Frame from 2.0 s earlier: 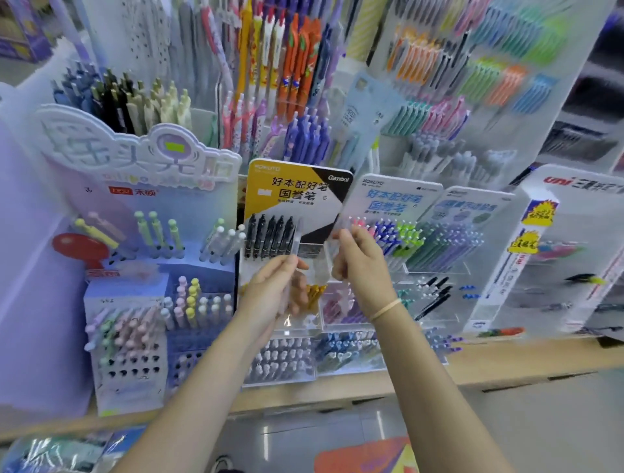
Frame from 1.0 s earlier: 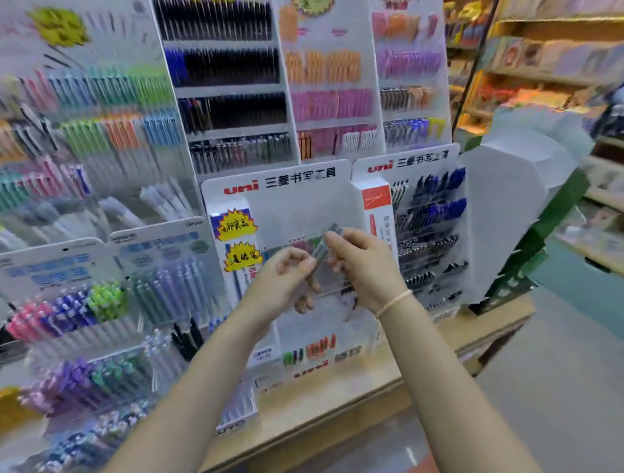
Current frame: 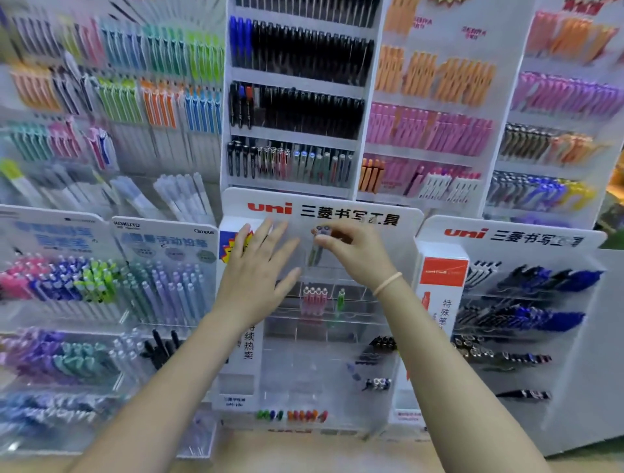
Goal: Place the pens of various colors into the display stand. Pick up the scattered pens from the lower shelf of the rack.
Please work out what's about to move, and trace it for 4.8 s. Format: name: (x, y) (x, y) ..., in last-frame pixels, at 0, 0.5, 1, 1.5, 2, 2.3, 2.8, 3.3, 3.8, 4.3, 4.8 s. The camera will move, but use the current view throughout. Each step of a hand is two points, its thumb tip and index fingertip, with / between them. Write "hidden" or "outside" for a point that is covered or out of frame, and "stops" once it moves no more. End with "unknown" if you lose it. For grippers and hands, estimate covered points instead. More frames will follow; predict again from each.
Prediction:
pair of gray-capped clear pens: (317, 246) (313, 256) (320, 251) (322, 252) (316, 255) (318, 257) (316, 259) (313, 259) (306, 270) hidden hidden
left hand: (297, 267)/(292, 241) (293, 265)/(291, 237) (303, 271)/(309, 234) (302, 269)/(306, 233) (302, 270)/(307, 233) (302, 270)/(307, 233) (303, 270)/(308, 233) (302, 271)/(307, 233) (379, 371)/(381, 334) outside outside/(369, 450)
right hand: (319, 234)/(316, 230) (309, 248)/(324, 259) (322, 240)/(321, 240) (321, 242)/(325, 238) (314, 247)/(318, 242) (315, 247)/(324, 244) (314, 250)/(319, 245) (317, 245)/(317, 240) (425, 417)/(426, 394) outside outside

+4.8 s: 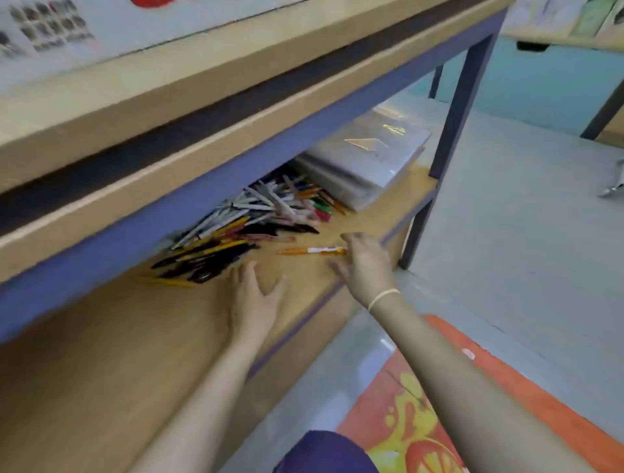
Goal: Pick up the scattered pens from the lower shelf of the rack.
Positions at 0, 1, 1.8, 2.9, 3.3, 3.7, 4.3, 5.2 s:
pile of assorted pens: (249, 222) (264, 217) (270, 208) (285, 226) (290, 227) (296, 224) (290, 221) (277, 228)
left hand: (283, 276)/(256, 264) (274, 246)/(234, 206) (280, 239)/(251, 198) (309, 269)/(280, 214) (310, 266)/(289, 211) (308, 263)/(282, 209) (298, 245)/(281, 211) (270, 226)/(241, 202)
right hand: (333, 265)/(342, 243) (284, 246)/(296, 192) (288, 238)/(293, 191) (297, 240)/(292, 219) (299, 233)/(304, 204) (312, 251)/(321, 203) (307, 232)/(324, 194) (291, 222)/(314, 196)

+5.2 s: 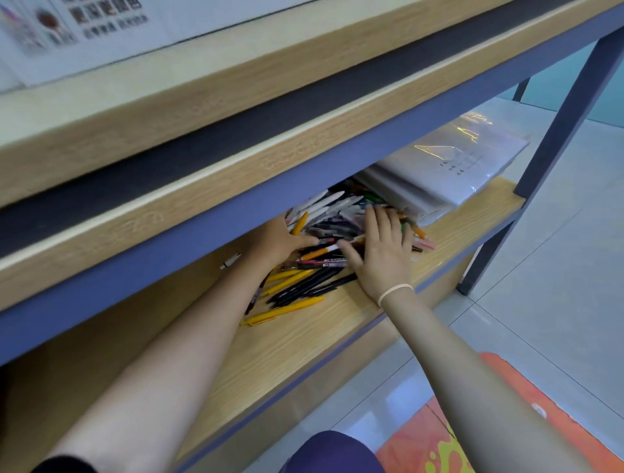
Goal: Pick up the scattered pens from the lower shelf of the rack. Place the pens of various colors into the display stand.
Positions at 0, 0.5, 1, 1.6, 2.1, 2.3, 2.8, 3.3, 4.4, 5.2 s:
pile of assorted pens: (327, 239) (326, 244) (332, 257) (332, 257) (332, 257) (332, 257) (332, 257) (332, 257) (332, 257) hidden
bunch of white, yellow, black and red pens: (307, 215) (299, 222) (374, 268) (377, 365) (371, 410) (408, 426) outside hidden hidden hidden
left hand: (320, 237)/(292, 207) (326, 228)/(291, 201) (408, 247)/(383, 258) (426, 361)/(401, 347) (422, 393)/(403, 396) (453, 409)/(432, 403) unknown
right hand: (343, 235)/(371, 207) (324, 261)/(355, 215) (372, 333)/(379, 308) (404, 445)/outside outside/(419, 466) outside/(433, 455) unknown

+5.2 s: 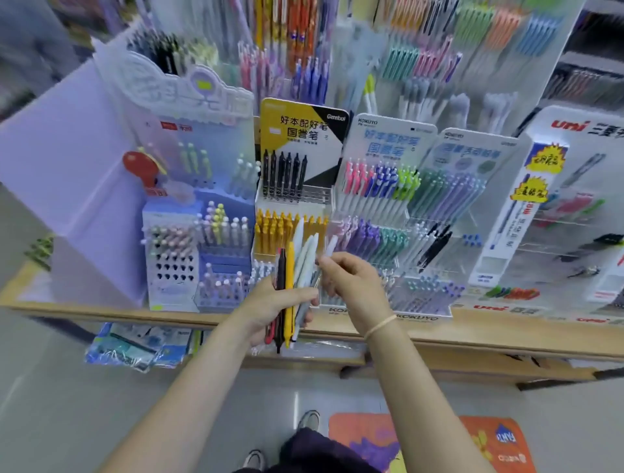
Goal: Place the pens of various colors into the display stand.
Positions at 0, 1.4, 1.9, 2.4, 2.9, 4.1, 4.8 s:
bunch of white, yellow, black and red pens: (290, 285) (448, 192) (560, 191) (573, 190) (574, 192) (597, 197) (486, 263)
gray-capped clear pen: (324, 261) (465, 219) (619, 182) (622, 152) (587, 166) (588, 171) (588, 171)
left hand: (325, 298)/(318, 290) (470, 208)/(463, 192) (579, 186)/(572, 191) (588, 181)/(586, 182) (596, 182)/(584, 182) outside/(607, 189) (521, 261)/(513, 260)
right hand: (323, 260)/(321, 272) (465, 185)/(468, 192) outside outside (595, 162)/(594, 157) (612, 155)/(605, 147) (546, 226)/(550, 236)

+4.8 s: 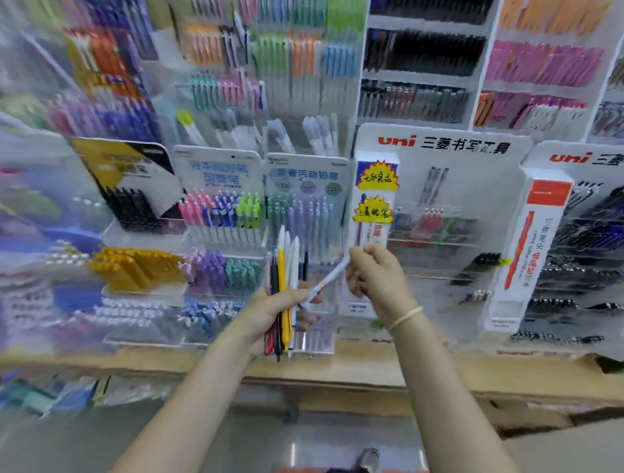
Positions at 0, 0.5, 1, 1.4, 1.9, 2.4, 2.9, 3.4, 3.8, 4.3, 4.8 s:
bunch of white, yellow, black and red pens: (283, 295) (85, 357) (92, 356) (235, 304) (368, 283) (364, 281) (381, 278) (381, 255) (414, 275) (397, 276) (371, 272)
white pen with dark clip: (327, 280) (113, 351) (118, 382) (278, 309) (409, 238) (385, 252) stops
white pen with dark clip: hidden hidden hidden hidden hidden hidden (406, 266) (418, 261) (437, 302) (421, 285) (431, 228)
left hand: (318, 291)/(322, 289) (117, 337)/(121, 341) (119, 357)/(130, 352) (259, 303)/(259, 303) (388, 273)/(384, 282) (383, 272)/(383, 271) (410, 275)/(404, 274) (400, 240)/(396, 242) (438, 276)/(435, 276) (423, 277)/(418, 275) (395, 265)/(391, 266)
right hand: (356, 249)/(358, 260) (135, 379)/(143, 368) (130, 323)/(122, 337) (288, 276)/(281, 278) (429, 227)/(423, 223) (387, 248)/(384, 243) (418, 235)/(415, 247) (434, 268)/(436, 268) (442, 258)/(433, 260) (432, 262)/(429, 260) (449, 219)/(449, 214)

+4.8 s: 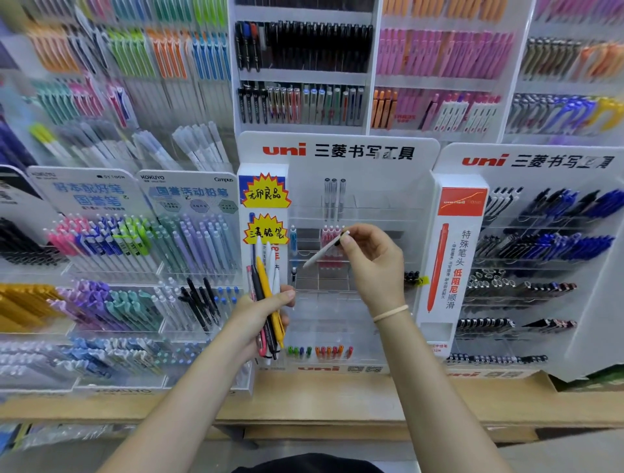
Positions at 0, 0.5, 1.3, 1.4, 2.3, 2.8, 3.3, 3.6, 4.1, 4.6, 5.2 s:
bunch of white, yellow, black and red pens: (266, 302) (265, 312) (274, 322) (265, 323) (195, 356) (231, 330) (267, 312) (268, 312) (268, 326) (260, 324) (280, 333)
white pen with dark clip: (324, 251) (301, 278) (301, 274) (301, 274) (301, 274) (301, 274) (301, 274) (301, 274) (301, 274) (301, 274) hidden
white pen with dark clip: hidden hidden (319, 297) (327, 281) (220, 366) (296, 293) (305, 263) (308, 275) (304, 276) (301, 276) hidden
white pen with dark clip: hidden hidden hidden hidden hidden hidden hidden hidden (295, 296) (311, 292) (303, 345)
left hand: (293, 293)/(293, 293) (287, 304)/(296, 297) (300, 313)/(305, 310) (292, 310)/(294, 311) (226, 358)/(232, 355) (254, 316)/(257, 324) (289, 301)/(290, 302) (289, 298)/(284, 309) (293, 309)/(297, 314) (282, 300)/(281, 307) (308, 330)/(307, 329)
right hand: (346, 239)/(344, 234) (305, 272)/(303, 270) (339, 261)/(336, 274) (358, 256)/(352, 266) (243, 312)/(238, 311) (320, 275)/(314, 273) (320, 251)/(314, 248) (310, 272)/(306, 270) (308, 265)/(305, 271) (311, 309)/(320, 303) (320, 299)/(314, 301)

